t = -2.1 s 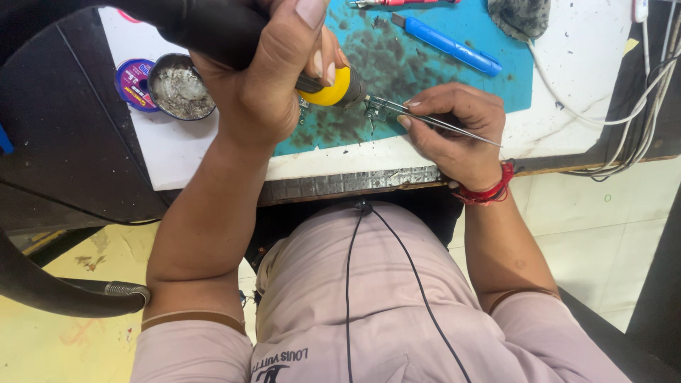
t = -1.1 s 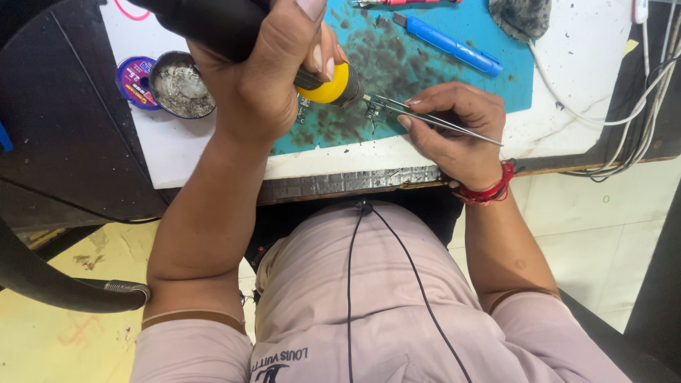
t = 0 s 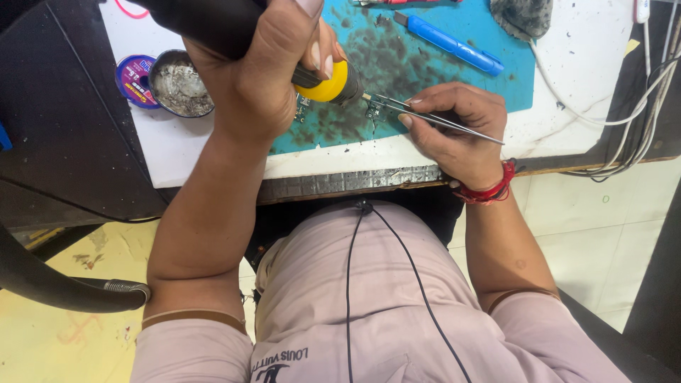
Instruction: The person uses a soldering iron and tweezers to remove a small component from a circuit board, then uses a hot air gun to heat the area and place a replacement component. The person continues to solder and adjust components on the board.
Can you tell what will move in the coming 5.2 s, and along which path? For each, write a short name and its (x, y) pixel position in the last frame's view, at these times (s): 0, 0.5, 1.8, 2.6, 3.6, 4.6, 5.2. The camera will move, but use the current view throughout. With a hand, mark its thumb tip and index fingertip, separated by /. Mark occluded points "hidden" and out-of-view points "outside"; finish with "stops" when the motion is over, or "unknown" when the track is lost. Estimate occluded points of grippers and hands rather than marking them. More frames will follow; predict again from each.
black and yellow hot air gun: (281, 59) (277, 56) (269, 47) (195, 157) hidden hidden hidden
metal tweezers: (437, 119) (438, 119) (442, 118) (418, 119) (450, 78) (430, 90) (422, 88)
green phone circuit board: (346, 100) (346, 100) (346, 100) (346, 100) (346, 100) (346, 100) (315, 93)
small beige connector strip: (366, 97) (364, 96) (352, 82) stops
left hand: (303, 0)/(315, 26) (301, 0)/(310, 27) outside/(291, 31) (52, 193)/(92, 192) outside (271, 151)/(244, 132) (295, 103)/(284, 52)
right hand: (405, 119)/(416, 108) (405, 118)/(416, 107) (409, 116)/(421, 107) (388, 124)/(399, 103) (423, 72)/(435, 60) (401, 86)/(415, 72) (395, 81)/(407, 67)

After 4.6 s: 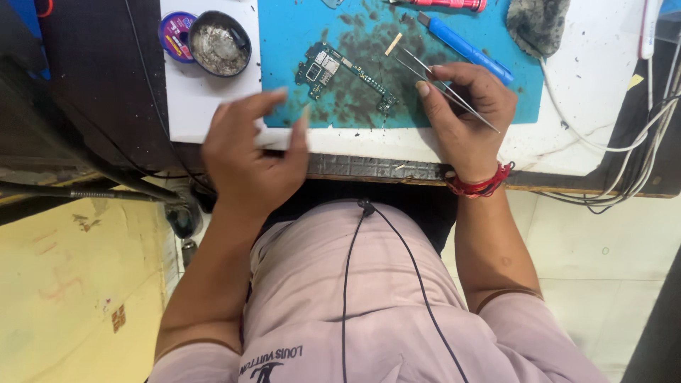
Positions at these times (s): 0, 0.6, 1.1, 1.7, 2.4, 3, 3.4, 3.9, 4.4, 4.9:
metal tweezers: (449, 91) (443, 86) (460, 71) (483, 54) (501, 84) (521, 58) (516, 62) (494, 71) (390, 133) (385, 135)
green phone circuit board: (348, 66) (355, 58) (368, 58) (367, 60) (367, 60) (365, 57) (364, 49) stops
round black flux tin: (219, 44) (219, 44) (219, 44) (219, 44) (219, 44) (219, 44) (219, 44) (212, 34) (314, 96) (316, 98)
left hand: (297, 124)/(276, 100) (324, 85)/(324, 34) (331, 95)/(334, 59) (334, 97)/(336, 70) (333, 91)/(324, 52) (334, 55)/(332, 14) (327, 95)/(328, 65) (245, 63)/(175, 5) (336, 122)/(286, 64) (336, 123)/(288, 71)
right hand: (423, 85)/(438, 74) (419, 78)/(432, 65) (430, 73)/(442, 56) (448, 52)/(449, 48) (475, 77)/(480, 68) (499, 62)/(519, 43) (500, 59)/(521, 38) (484, 72)/(502, 58) (382, 137)/(385, 121) (376, 136)/(379, 121)

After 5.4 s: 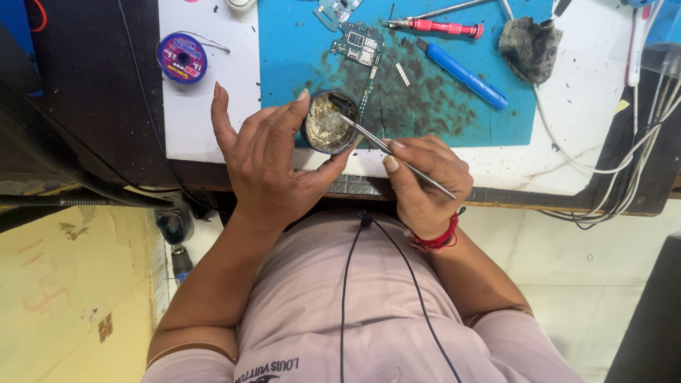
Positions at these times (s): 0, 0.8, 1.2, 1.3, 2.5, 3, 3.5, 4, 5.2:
metal tweezers: (397, 156) (393, 154) (421, 145) (432, 138) (398, 142) (398, 145) (402, 153) (401, 154) (522, 57)
round black flux tin: (331, 121) (331, 122) (280, 91) (257, 75) (244, 72) stops
purple solder wick spool: (182, 57) (182, 57) (182, 57) (178, 53) (145, 32) stops
left hand: (348, 144)/(305, 95) (348, 143)/(306, 95) (311, 111)/(251, 62) (288, 98)/(225, 52) (342, 141)/(333, 117) (342, 142)/(332, 118) (342, 142)/(332, 118) (342, 142)/(332, 117) (163, 21)/outside
right hand: (388, 158)/(392, 144) (383, 155)/(389, 141) (411, 151)/(417, 134) (421, 145)/(428, 128) (399, 154)/(399, 142) (398, 155)/(403, 140) (401, 158)/(407, 143) (399, 159)/(404, 144) (420, 133)/(433, 118)

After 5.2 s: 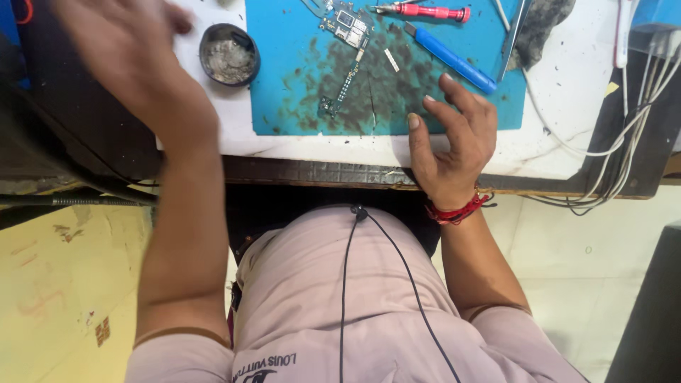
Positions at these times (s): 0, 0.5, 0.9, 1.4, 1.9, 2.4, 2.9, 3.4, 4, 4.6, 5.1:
black soldering iron: hidden hidden hidden (402, 133) (459, 124) (417, 157) (416, 152) (417, 145) (417, 147) (415, 152) (412, 158)
right hand: (415, 118)/(428, 102) (421, 117)/(433, 105) (424, 118)/(436, 108) (382, 140)/(413, 124) (455, 120)/(461, 107) (397, 147)/(405, 137) (397, 145)/(406, 135) (398, 138)/(408, 127) (397, 139)/(407, 127) (394, 143)/(402, 132) (390, 153)/(399, 141)

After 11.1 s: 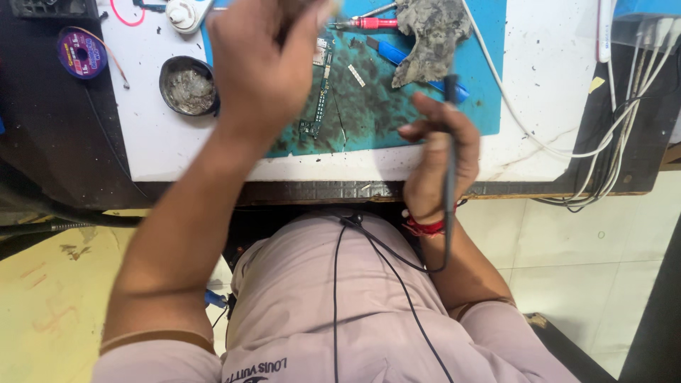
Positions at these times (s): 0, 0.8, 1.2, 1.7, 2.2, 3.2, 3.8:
metal tweezers: hidden (233, 117) (200, 57) (232, 70) stops
black soldering iron: (450, 133) (389, 125) (391, 132) (380, 153) (380, 153) (374, 149) (395, 142)
left hand: (321, 5)/(318, 10) (279, 121)/(272, 108) (221, 72)/(190, 30) (326, 150)/(323, 140) (312, 157)/(322, 143) (319, 160)/(318, 152) (307, 119)/(304, 113)
right hand: (437, 136)/(448, 105) (356, 115)/(373, 106) (359, 122)/(374, 112) (349, 148)/(362, 133) (350, 150)/(361, 139) (339, 147)/(351, 133) (378, 143)/(380, 101)

